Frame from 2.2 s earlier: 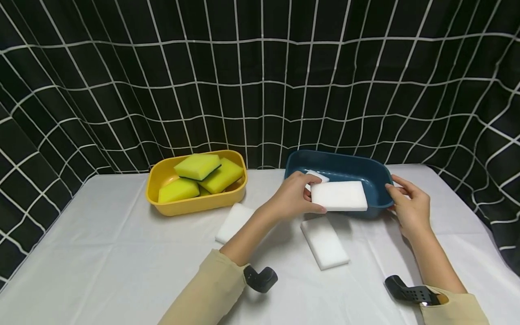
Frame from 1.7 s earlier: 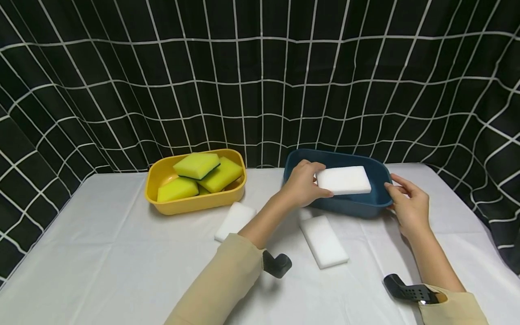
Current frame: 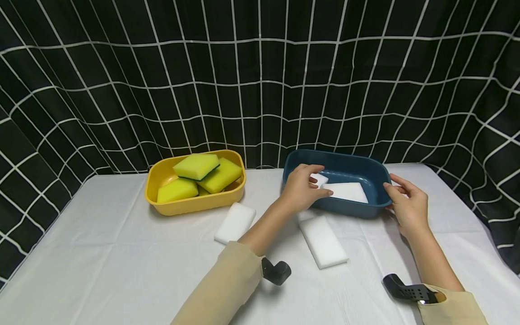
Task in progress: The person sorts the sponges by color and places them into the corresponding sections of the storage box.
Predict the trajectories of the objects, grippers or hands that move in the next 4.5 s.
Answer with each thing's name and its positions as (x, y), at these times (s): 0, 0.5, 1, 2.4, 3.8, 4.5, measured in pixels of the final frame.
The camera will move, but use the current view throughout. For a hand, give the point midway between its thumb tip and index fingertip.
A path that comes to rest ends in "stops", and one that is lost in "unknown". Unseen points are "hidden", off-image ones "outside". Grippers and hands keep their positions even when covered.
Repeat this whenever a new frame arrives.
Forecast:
white sponge: (323, 242) (323, 242) (323, 242) (324, 249) (329, 245) (331, 223)
left hand: (333, 178) (328, 184) (326, 195) (319, 221) (321, 228) (322, 214)

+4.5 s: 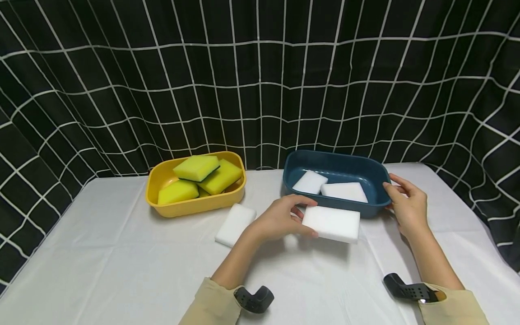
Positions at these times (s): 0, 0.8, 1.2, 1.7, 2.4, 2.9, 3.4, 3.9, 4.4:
white sponge: (331, 223) (332, 183) (330, 171) (324, 164) (324, 178) stops
left hand: (322, 214) (324, 181) (323, 170) (318, 164) (321, 165) (316, 167) (303, 174) (291, 180) (273, 187)

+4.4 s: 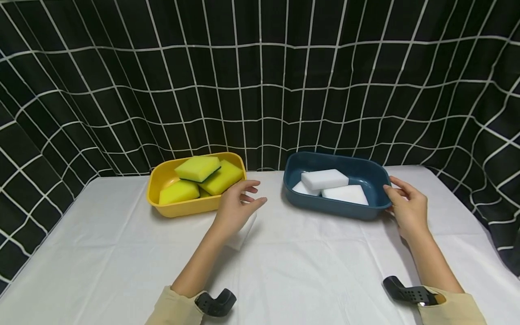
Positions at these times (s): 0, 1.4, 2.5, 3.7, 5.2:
white sponge: (241, 235) (240, 228) (249, 229) (270, 222) (326, 181)
left hand: (274, 188) (261, 214) (269, 214) (285, 211) (331, 177)

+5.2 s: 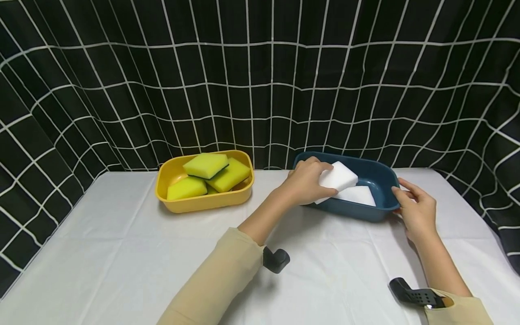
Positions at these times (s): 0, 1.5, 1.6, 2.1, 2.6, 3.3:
white sponge: (335, 181) (366, 170) (367, 169) (363, 188) stops
left hand: (339, 177) (370, 168) (371, 168) (370, 170) (362, 176) (323, 180)

